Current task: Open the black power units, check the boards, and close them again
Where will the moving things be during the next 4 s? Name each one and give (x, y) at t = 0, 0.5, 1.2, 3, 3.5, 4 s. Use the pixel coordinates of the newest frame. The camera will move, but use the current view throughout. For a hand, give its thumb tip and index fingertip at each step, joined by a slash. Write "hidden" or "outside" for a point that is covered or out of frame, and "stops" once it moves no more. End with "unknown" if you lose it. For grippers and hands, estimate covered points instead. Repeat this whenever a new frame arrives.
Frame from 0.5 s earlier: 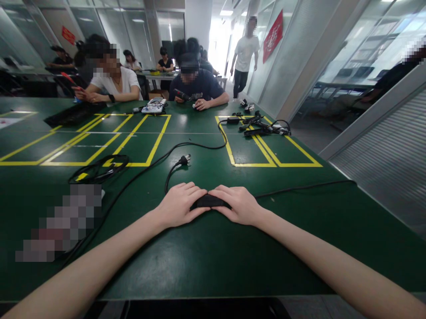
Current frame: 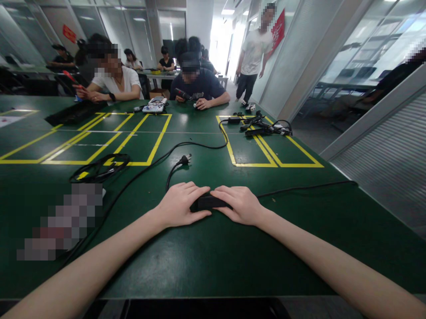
black power unit with circuit board and cords: (210, 203) (208, 203) (209, 201) (296, 161) (296, 162) (292, 164)
black plastic top cover: (210, 200) (208, 200) (209, 198) (296, 158) stops
black plastic bottom shell: (210, 206) (208, 208) (209, 205) (294, 163) (295, 164) (290, 167)
left hand: (211, 211)/(210, 193) (210, 205)/(208, 203) (209, 203)/(206, 196) (197, 196)/(199, 193) stops
right hand: (215, 206)/(209, 196) (217, 207)/(209, 202) (213, 212)/(206, 195) (287, 162)/(290, 156) (288, 162)/(293, 156) (304, 152)/(301, 157)

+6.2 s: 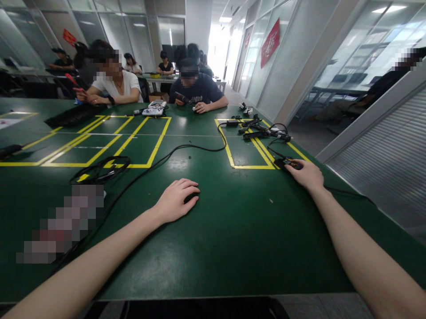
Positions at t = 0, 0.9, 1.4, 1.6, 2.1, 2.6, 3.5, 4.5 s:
black power unit with circuit board and cords: (290, 165) (213, 207) (212, 202) (210, 201) (210, 199) (209, 198) (208, 198) (207, 191)
black plastic top cover: (295, 161) (212, 198) (210, 189) (207, 180) stops
black plastic bottom shell: (282, 165) (213, 217) (212, 214) (212, 214) (212, 214) (212, 214) (212, 214) (209, 204)
left hand: (197, 197)/(200, 195) (209, 216)/(213, 197) (204, 202)/(206, 195) (201, 199)/(201, 201) (200, 196)/(203, 194) (198, 196)/(202, 194) (198, 194)/(201, 195) (197, 189)/(198, 191)
right hand: (284, 165)/(289, 162) (213, 215)/(207, 205) (211, 209)/(204, 194) (212, 209)/(206, 195) (209, 206)/(206, 193) (220, 198)/(211, 194) (219, 221)/(213, 202) (218, 196)/(211, 189)

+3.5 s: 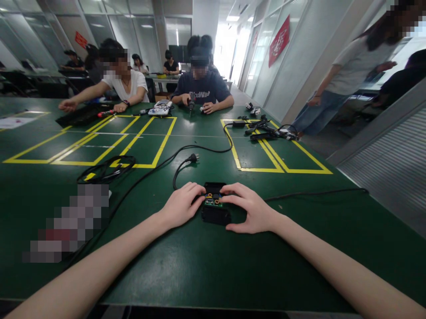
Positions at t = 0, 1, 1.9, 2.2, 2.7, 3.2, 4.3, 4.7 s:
black plastic bottom shell: (216, 216) (214, 207) (215, 209) (215, 209) (214, 210) (215, 208) stops
left hand: (203, 196)/(206, 196) (202, 191)/(203, 193) (203, 194)/(205, 196) (200, 202)/(203, 203) (198, 203)/(199, 206) (200, 202)/(205, 203) (174, 196)/(164, 172) (180, 192)/(170, 165)
right hand: (225, 225)/(219, 204) (223, 198)/(217, 191) (231, 197)/(227, 198) (231, 201)/(226, 202) (228, 202)/(224, 203) (223, 213)/(222, 203) (222, 209)/(222, 205) (222, 208)/(222, 205)

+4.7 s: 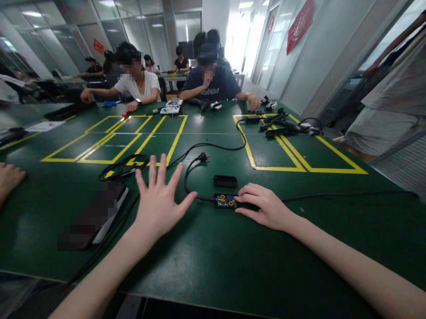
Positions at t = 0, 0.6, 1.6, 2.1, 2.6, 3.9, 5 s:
black plastic top cover: (226, 182) (225, 181) (228, 187) (227, 188) (228, 197) (229, 200) (226, 201)
left hand: (192, 190)/(182, 164) (222, 210)/(219, 183) (219, 207)/(223, 180) (218, 207)/(225, 180) (220, 207)/(224, 194) (225, 207)/(226, 199) (229, 201)/(215, 209)
right hand: (236, 209)/(235, 205) (235, 190)/(229, 180) (236, 192)/(232, 183) (234, 194)/(231, 186) (236, 206)/(240, 203) (233, 207)/(225, 197) (238, 204)/(225, 197)

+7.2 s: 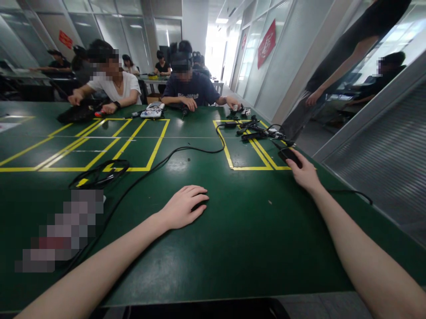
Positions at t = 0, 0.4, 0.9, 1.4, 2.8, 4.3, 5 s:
black power unit with circuit board and cords: hidden (283, 162) (284, 161) (285, 165) hidden (211, 201) (209, 197)
black plastic top cover: hidden (283, 159) (285, 159) (291, 160) hidden (210, 188) (208, 186)
black plastic bottom shell: hidden (282, 164) (283, 164) (283, 168) hidden (211, 213) (211, 213)

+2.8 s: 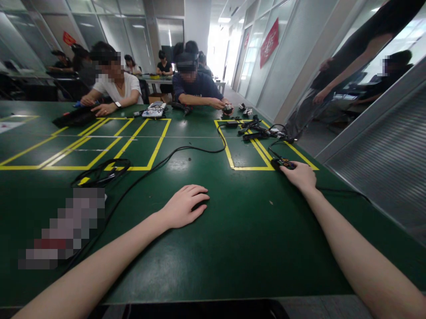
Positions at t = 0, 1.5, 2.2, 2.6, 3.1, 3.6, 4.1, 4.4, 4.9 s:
black power unit with circuit board and cords: hidden (211, 201) (209, 197) (209, 197) (209, 195) (209, 192) (210, 189) (211, 194) (212, 202)
black plastic top cover: hidden (211, 188) (209, 186) (211, 178) (209, 180) stops
left hand: (205, 206)/(210, 202) (203, 200)/(206, 199) (201, 195)/(203, 192) (200, 194)/(205, 188) (201, 192)/(206, 189) (200, 190)/(204, 189) (197, 190)/(198, 190) (197, 195)/(199, 195) (199, 204)/(201, 204)

